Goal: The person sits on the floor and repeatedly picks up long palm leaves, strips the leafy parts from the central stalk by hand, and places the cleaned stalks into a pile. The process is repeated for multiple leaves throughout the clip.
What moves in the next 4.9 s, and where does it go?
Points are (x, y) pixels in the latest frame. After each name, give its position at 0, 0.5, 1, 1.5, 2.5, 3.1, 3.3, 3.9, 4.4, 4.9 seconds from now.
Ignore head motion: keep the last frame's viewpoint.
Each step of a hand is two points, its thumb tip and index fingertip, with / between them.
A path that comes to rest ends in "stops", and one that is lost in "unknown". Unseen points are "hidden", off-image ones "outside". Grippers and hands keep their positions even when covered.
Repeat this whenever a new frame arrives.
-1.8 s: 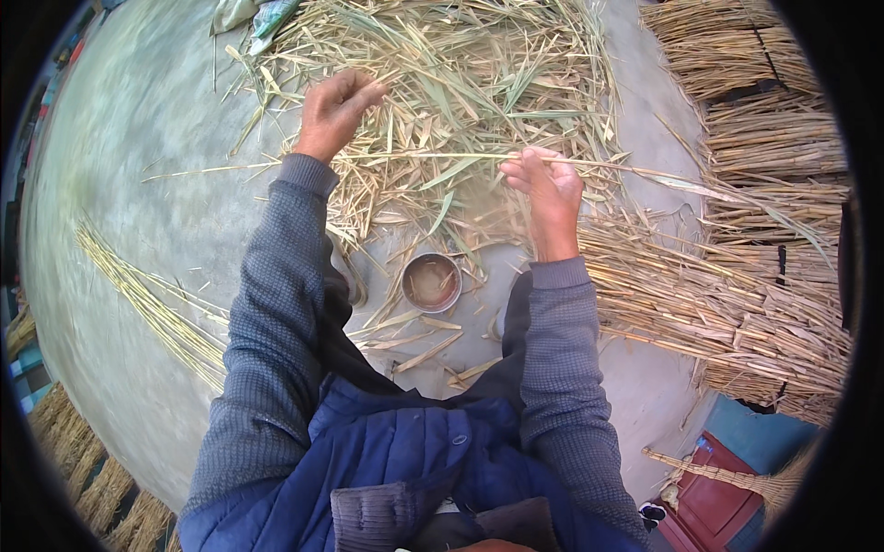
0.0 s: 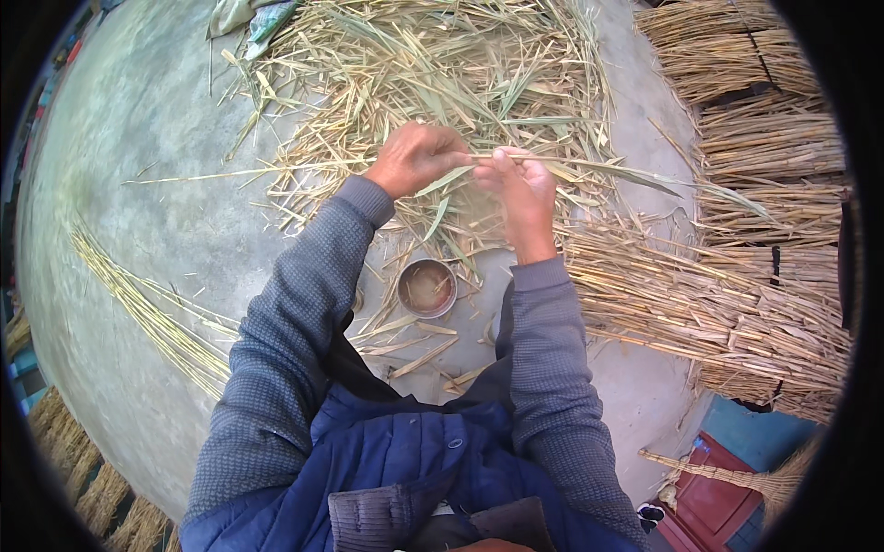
long reed stalk with green leaves: (407, 161) (413, 155) (415, 167) (406, 149) (395, 148) (391, 151) (397, 159) (387, 149) (386, 161) (369, 171)
left hand: (466, 162)/(455, 154) (446, 165)/(435, 156) (472, 157)/(468, 156) (436, 153)/(434, 149) (406, 152)/(396, 153) (461, 160)/(452, 148) (422, 107)/(414, 104) (438, 154)/(425, 151) (460, 166)/(455, 166) (363, 97)/(351, 93)
right hand: (503, 150)/(499, 150) (536, 152)/(518, 164) (510, 162)/(494, 163) (532, 154)/(516, 154) (533, 148)/(528, 145) (510, 148)/(504, 150) (520, 150)/(517, 152) (526, 152)/(516, 156) (511, 156)/(485, 165) (504, 164)/(490, 168)

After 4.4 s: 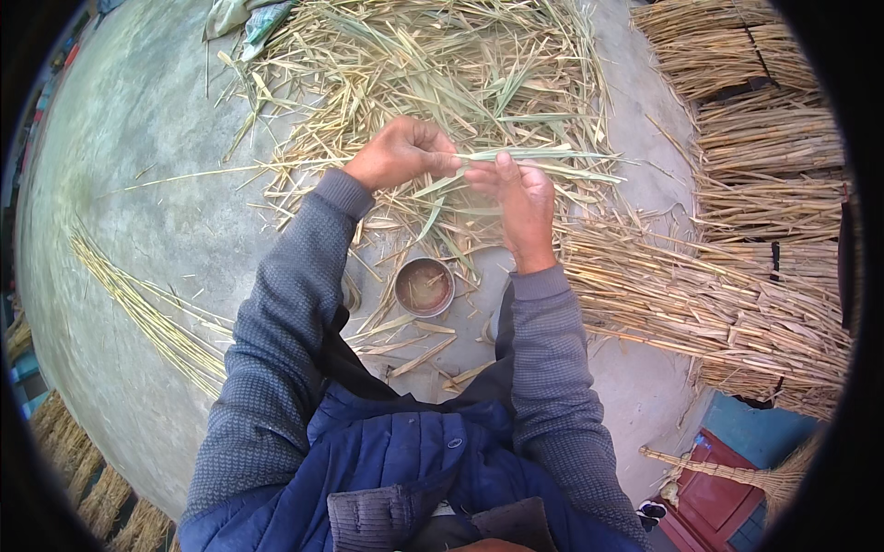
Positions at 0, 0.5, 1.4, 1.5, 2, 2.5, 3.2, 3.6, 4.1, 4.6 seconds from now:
long reed stalk with green leaves: (380, 160) (363, 170) (337, 165) (330, 175) (328, 183) (299, 171) (291, 164) (243, 190) (166, 250) (194, 333)
left hand: (454, 163)/(449, 163) (356, 97)/(345, 93) (450, 165)/(440, 152) (473, 171)/(464, 155) (465, 145)/(458, 145) (455, 150)/(446, 149) (419, 140)/(406, 139) (393, 150)/(383, 145) (300, 248)/(288, 243) (246, 400)/(242, 397)
right hand: (504, 153)/(479, 163) (498, 161)/(483, 165) (520, 149)/(511, 150) (518, 149)/(508, 151) (506, 155)/(498, 155) (487, 153)/(493, 137) (496, 167)/(494, 157) (551, 141)/(580, 129) (499, 177)/(507, 158) (483, 205)/(495, 184)

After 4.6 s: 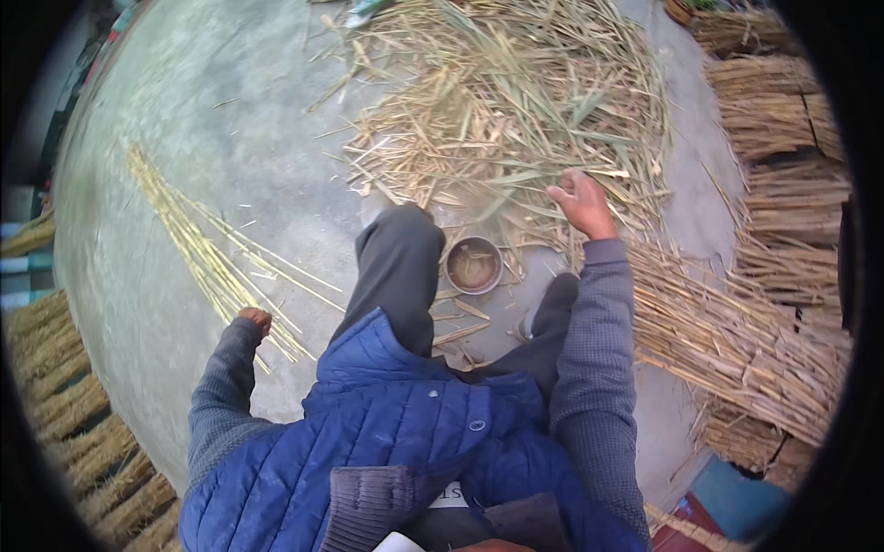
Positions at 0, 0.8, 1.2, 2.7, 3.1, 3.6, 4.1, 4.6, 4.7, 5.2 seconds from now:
long dry reed stalk: hidden (723, 295) (738, 255) (669, 175) (664, 170) (645, 156) (627, 153) (604, 143) (590, 138) (568, 137)
left hand: (264, 334)/(261, 330) (371, 184)/(364, 179) (424, 161)/(418, 153) (539, 131)/(534, 121) (537, 122)/(532, 127) (546, 133)/(545, 114) (548, 122)/(543, 118) (510, 133)/(508, 119) (543, 144)/(542, 127) (469, 61)/(455, 52)
right hand: (550, 190)/(563, 177) (703, 273)/(701, 272) (739, 249)/(736, 249) (656, 159)/(652, 160) (645, 153)/(641, 151) (629, 141)/(626, 142) (590, 130)/(587, 132) (643, 142)/(634, 145) (626, 137)/(616, 141) (624, 135)/(612, 145)

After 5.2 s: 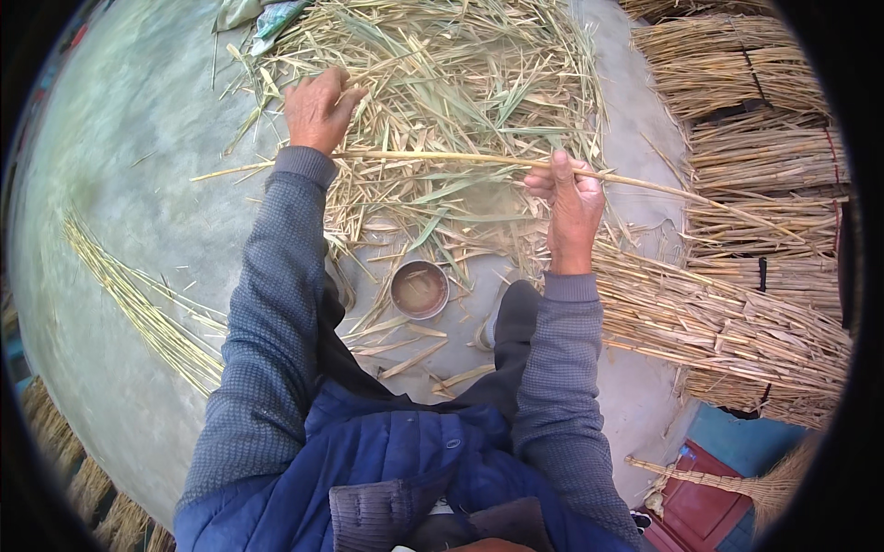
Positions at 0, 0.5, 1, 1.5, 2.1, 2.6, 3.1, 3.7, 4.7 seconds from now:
long dry reed stalk: (497, 160) (497, 148) (501, 153) (493, 149) (492, 158) (465, 150) (467, 147) (471, 143) (486, 156)
left hand: (374, 87)/(358, 79) (413, 149)/(409, 139) (429, 129)/(416, 109) (373, 153)/(367, 144) (449, 133)/(445, 136) (446, 159)/(440, 144) (410, 113)/(397, 102) (407, 146)/(397, 139) (425, 101)/(421, 103)
right hand: (561, 151)/(548, 160) (573, 142)/(556, 160) (535, 145)/(525, 155) (576, 150)/(566, 156) (554, 151)/(548, 151) (568, 153)/(557, 155) (566, 154)/(555, 153) (579, 153)/(570, 158) (574, 148)/(561, 160)

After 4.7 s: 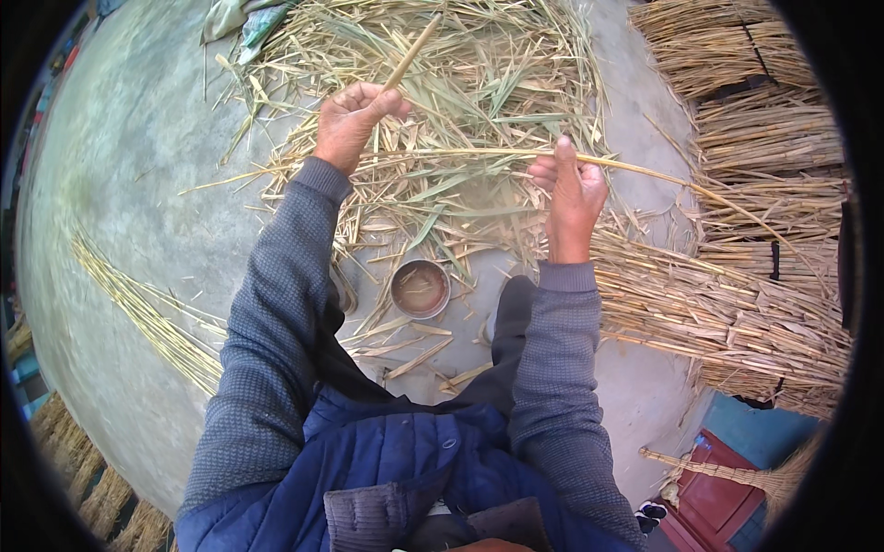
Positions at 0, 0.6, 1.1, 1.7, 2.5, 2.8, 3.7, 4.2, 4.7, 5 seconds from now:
long dry reed stalk: (470, 152) (452, 141) (444, 141) (438, 143) (435, 136) (430, 146) (417, 122) (413, 137) (397, 141) (393, 152)
left hand: (400, 100)/(397, 102) (379, 142)/(372, 137) (432, 134)/(428, 134) (443, 148)/(437, 139) (435, 139)/(431, 132) (368, 89)/(356, 84) (382, 123)/(371, 121) (465, 149)/(457, 141) (388, 113)/(371, 98) (425, 151)/(414, 146)
right hand: (564, 137)/(553, 150) (557, 139)/(551, 147) (533, 139)/(522, 144) (516, 138)/(511, 141) (522, 141)/(515, 141) (534, 143)/(529, 145) (538, 142)/(527, 134) (517, 143)/(508, 140) (530, 145)/(522, 142) (503, 143)/(503, 140)

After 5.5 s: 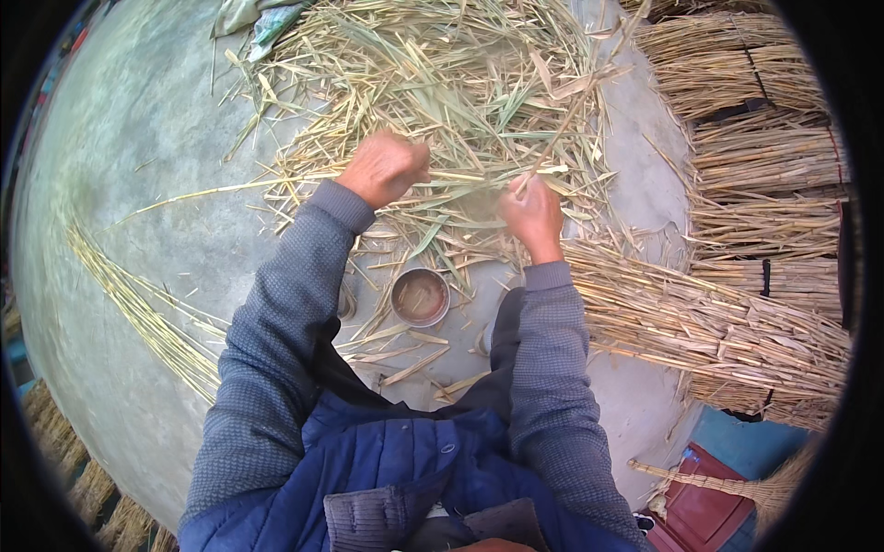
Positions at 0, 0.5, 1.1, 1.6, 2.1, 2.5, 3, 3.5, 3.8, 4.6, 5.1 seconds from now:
long dry reed stalk: (345, 177) (265, 186) (179, 314) hidden hidden hidden hidden hidden hidden hidden hidden
long dry reed stalk: hidden hidden hidden hidden hidden (684, 279) (690, 261) (653, 204) (638, 198) (597, 191) (593, 200)
left hand: (425, 178)/(413, 168) (397, 192)/(386, 185) (219, 324)/(216, 323) (226, 323)/(223, 310) (456, 233)/(458, 212) (434, 251)/(434, 232) (435, 245)/(431, 226) (446, 173)/(447, 137) (447, 168)/(444, 158) (444, 175)/(438, 169) (421, 152)/(415, 153)
right hand: (504, 193)/(516, 185) (531, 165)/(548, 153) (508, 193)/(517, 174) (524, 217)/(536, 208) (636, 264)/(636, 263) (658, 258)/(659, 259) (665, 249)/(668, 254) (642, 186)/(630, 184) (631, 183)/(618, 182) (578, 180)/(567, 176) (580, 189)/(569, 186)

